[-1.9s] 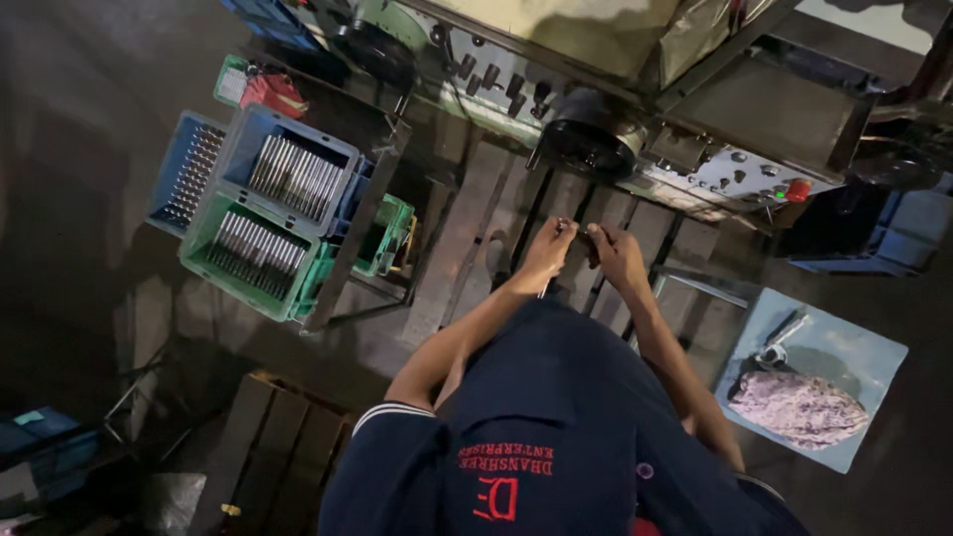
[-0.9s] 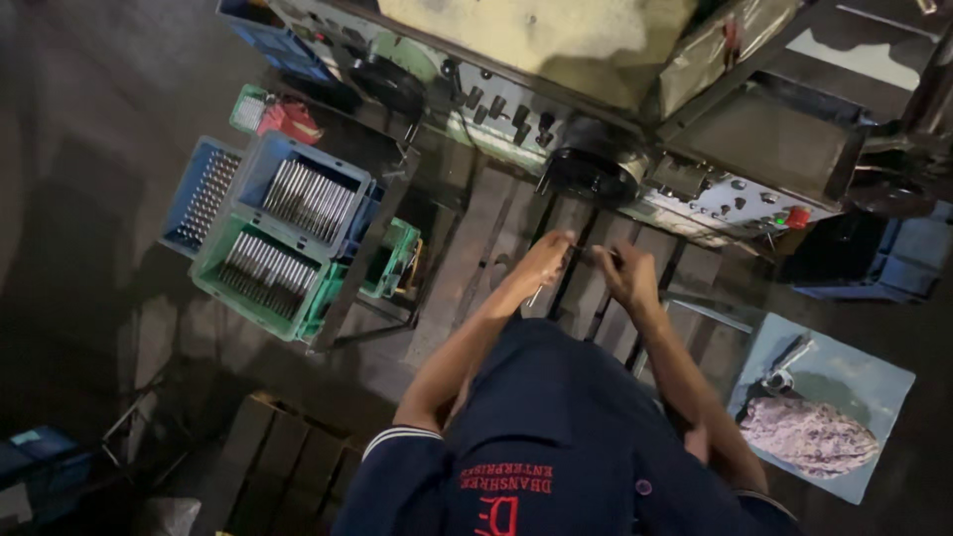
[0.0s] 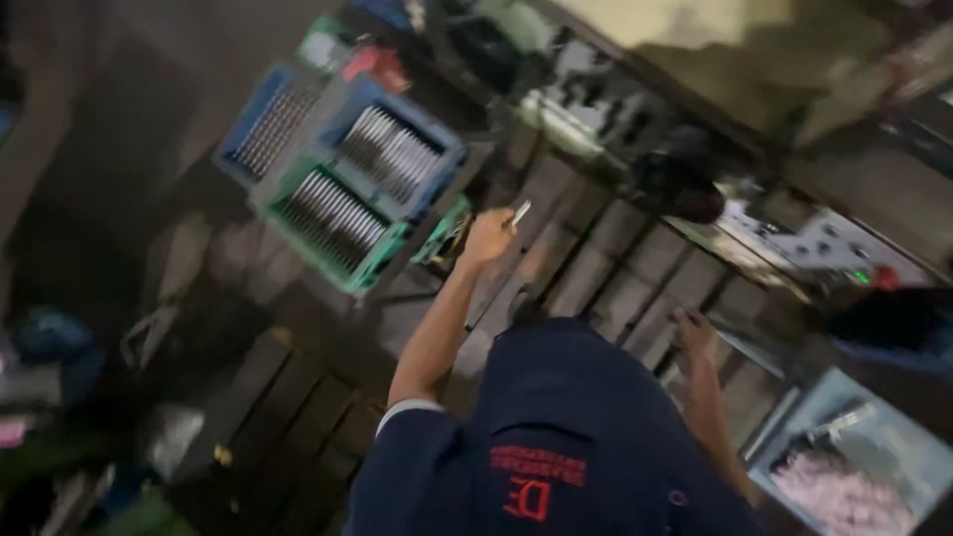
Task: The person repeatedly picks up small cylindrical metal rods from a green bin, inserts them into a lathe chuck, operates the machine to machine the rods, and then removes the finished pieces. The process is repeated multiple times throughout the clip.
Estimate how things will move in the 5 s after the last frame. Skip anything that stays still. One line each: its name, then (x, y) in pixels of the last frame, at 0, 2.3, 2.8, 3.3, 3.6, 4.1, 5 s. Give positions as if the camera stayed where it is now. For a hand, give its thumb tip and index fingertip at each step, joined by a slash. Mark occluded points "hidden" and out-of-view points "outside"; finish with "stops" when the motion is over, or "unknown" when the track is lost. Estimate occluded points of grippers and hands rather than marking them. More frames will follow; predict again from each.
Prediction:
steel rod: hidden hidden (618, 282) (647, 276) (650, 269) (666, 242) (684, 243)
small metal drive clamp: hidden hidden (651, 256) (674, 246) (674, 237) (682, 216) (692, 230)
small dark hex key: (677, 319) (614, 292) (667, 272) (695, 259) (694, 255) (713, 246) (721, 261)
left hand: (511, 226)/(511, 223) (462, 237)/(470, 234) (641, 247)/(633, 264) (670, 234)/(664, 252) (663, 229)/(673, 241) (673, 220)/(689, 217) (681, 230)/(704, 234)
right hand: (677, 305)/(681, 302) (608, 287)/(609, 278) (662, 266)/(664, 247) (687, 254)/(685, 240) (711, 252)/(690, 260) (730, 239)/(711, 256) (718, 261)/(729, 267)

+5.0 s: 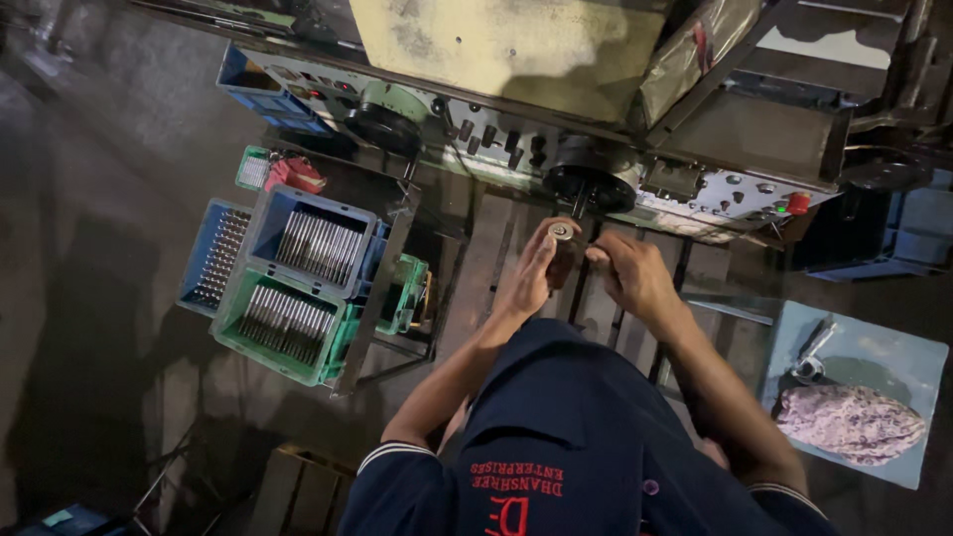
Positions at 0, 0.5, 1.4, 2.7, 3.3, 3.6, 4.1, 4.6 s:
steel rod: (558, 246) (566, 236) (516, 202) outside outside outside outside outside
small metal drive clamp: (560, 232) (569, 226) (525, 193) outside outside outside outside outside
small dark hex key: (590, 250) (595, 245) (643, 255) hidden hidden hidden hidden hidden
left hand: (549, 237)/(573, 232) (561, 238)/(577, 227) (522, 220)/(522, 219) outside outside outside outside outside
right hand: (587, 251)/(599, 252) (600, 238)/(599, 254) (653, 236)/(641, 258) (836, 12)/(826, 10) (825, 9)/(824, 18) (825, 12)/(823, 21) (836, 12)/(826, 19) (840, 5)/(833, 17)

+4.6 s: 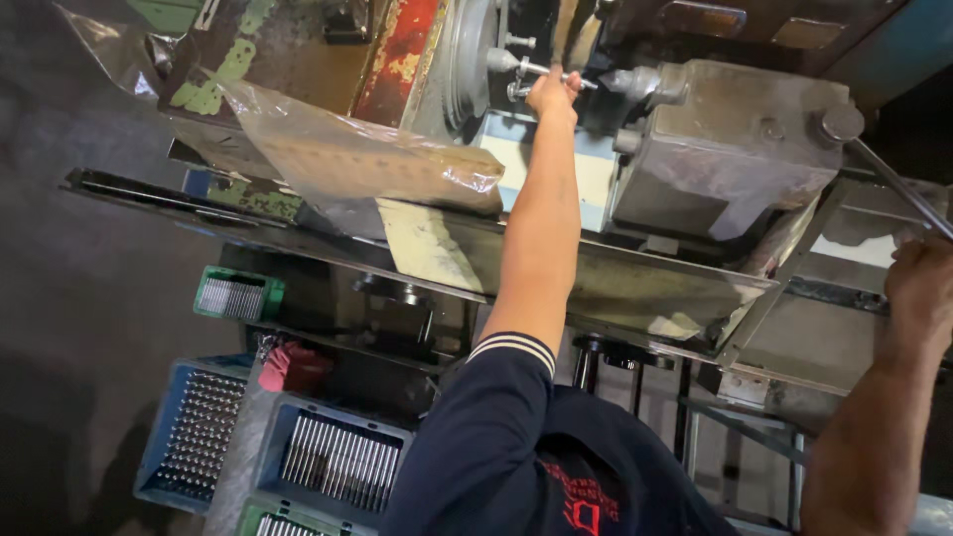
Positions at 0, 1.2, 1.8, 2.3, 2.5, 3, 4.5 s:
steel rod: (548, 97) (535, 107) (580, 224) (632, 519) (618, 533) (588, 518) outside
small metal drive clamp: (515, 92) (506, 118) (556, 197) (651, 521) hidden hidden outside
tailstock lever: (904, 188) (952, 229) stops
left hand: (555, 56)/(558, 62) (539, 73)/(537, 71) (562, 179)/(576, 156) (626, 492)/(613, 486) (603, 511)/(600, 497) (431, 408)/(425, 399) (586, 503)/(584, 495)
right hand: (917, 242)/(905, 247) (849, 420)/(827, 425) (769, 428)/(751, 422) (647, 479)/(635, 486) (629, 473)/(613, 489) (616, 495)/(596, 487) (624, 520)/(606, 496)

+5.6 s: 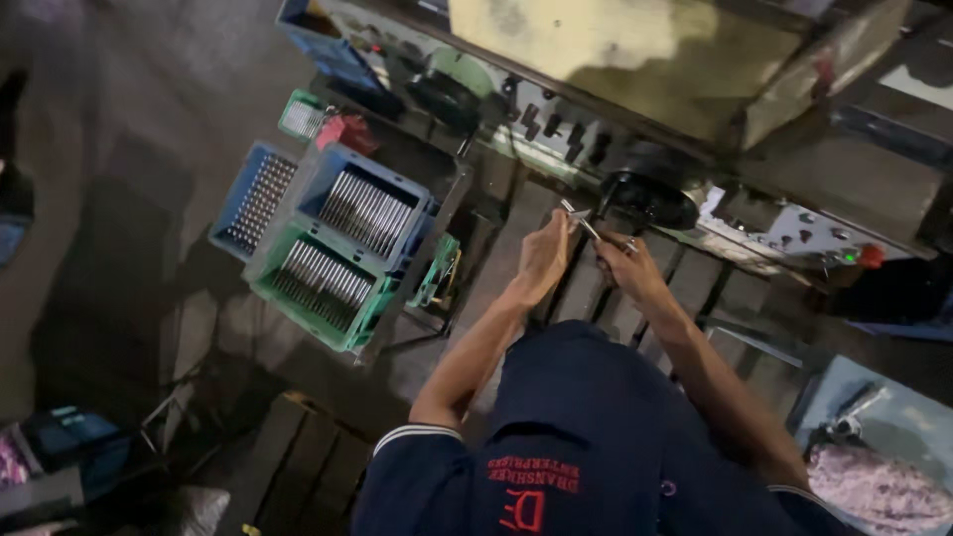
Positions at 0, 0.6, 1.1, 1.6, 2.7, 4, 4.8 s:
steel rod: (590, 229) (602, 250) (611, 274) (580, 270) (622, 264) (579, 279) (508, 300)
small metal drive clamp: (630, 247) hidden hidden hidden (631, 250) (594, 250) hidden
small dark hex key: hidden hidden hidden hidden (642, 257) (613, 267) (564, 287)
small metal gauge: (572, 217) (471, 204) (468, 194) hidden hidden hidden hidden
left hand: (568, 227)/(564, 224) (481, 197)/(478, 199) (473, 189)/(468, 197) (571, 266)/(590, 256) (634, 253)/(632, 250) (602, 250)/(598, 250) (565, 260)/(565, 270)
right hand: (600, 243)/(589, 242) (610, 259)/(609, 257) (622, 285)/(623, 278) (605, 284)/(592, 269) (649, 251)/(634, 263) (621, 259)/(605, 271) (564, 283)/(563, 270)

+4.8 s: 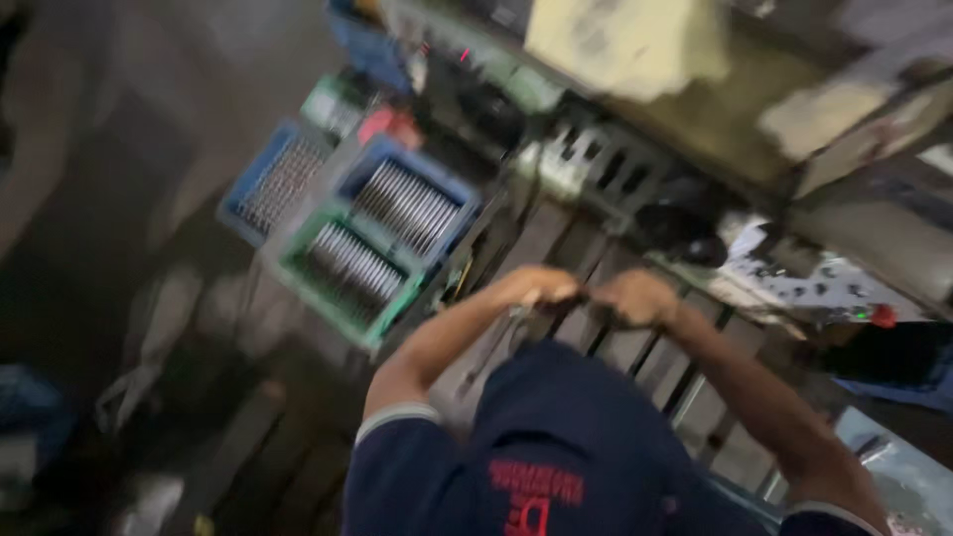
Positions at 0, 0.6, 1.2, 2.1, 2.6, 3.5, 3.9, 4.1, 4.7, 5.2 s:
steel rod: (524, 305) (473, 219) (401, 182) hidden hidden hidden hidden hidden hidden hidden
steel rod: hidden hidden hidden hidden (327, 252) (617, 276) (648, 263) (652, 261) (678, 248) (766, 268)
small metal drive clamp: hidden hidden hidden hidden hidden (643, 236) (667, 223) (672, 224) (682, 236) (767, 267)
small dark hex key: (593, 301) (611, 242) (626, 297) (611, 291) (609, 291) (674, 245) (699, 244) (697, 248) (709, 264) hidden
left hand: (589, 276)/(586, 286) (484, 221)/(488, 216) (415, 180)/(415, 174) (385, 270)/(395, 256) (342, 245)/(333, 232) (631, 228)/(652, 237) (655, 222)/(686, 220) (658, 221)/(687, 220) (666, 238)/(696, 232) (725, 265)/(809, 240)
right hand: (594, 297)/(594, 283) (612, 236)/(609, 234) (618, 303)/(623, 305) (598, 290)/(599, 305) (598, 287)/(596, 293) (681, 246)/(669, 236) (715, 245)/(690, 262) (701, 246)/(700, 260) (702, 271)/(721, 278) (774, 263)/(731, 266)

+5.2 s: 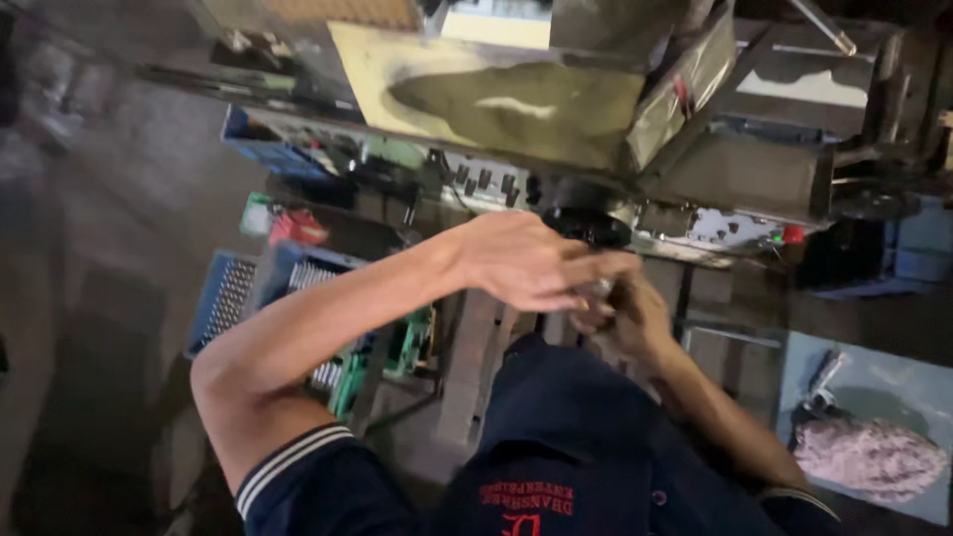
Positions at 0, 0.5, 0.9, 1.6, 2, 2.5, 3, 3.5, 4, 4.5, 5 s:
steel rod: hidden outside outside (521, 1) (509, 10) (509, 18) (512, 17) (514, 13) (557, 82) (601, 282) (562, 319)
steel rod: (596, 290) outside outside outside outside outside outside outside outside hidden hidden
small metal drive clamp: hidden outside outside outside outside outside outside outside (517, 11) (614, 257) (565, 289)
small metal drive clamp: (602, 286) outside outside outside outside outside outside outside outside hidden hidden
small dark hex key: hidden hidden hidden hidden hidden hidden hidden hidden hidden (639, 280) (597, 287)
tailstock lever: (822, 22) (822, 22) (795, 11) (793, 13) (793, 5) (786, 5) (788, 14) stops
left hand: (571, 295)/(619, 253) outside outside outside outside outside outside outside (579, 86)/(589, 81) (615, 285)/(621, 268) (575, 285)/(574, 284)
right hand: (631, 264)/(598, 280) (776, 75)/(770, 90) (808, 74)/(810, 71) (818, 58)/(813, 73) (821, 58)/(810, 72) (820, 64)/(824, 71) (823, 78)/(834, 78) (803, 223)/(782, 223) (708, 250)/(697, 238) (660, 255)/(635, 254) (594, 277)/(595, 280)

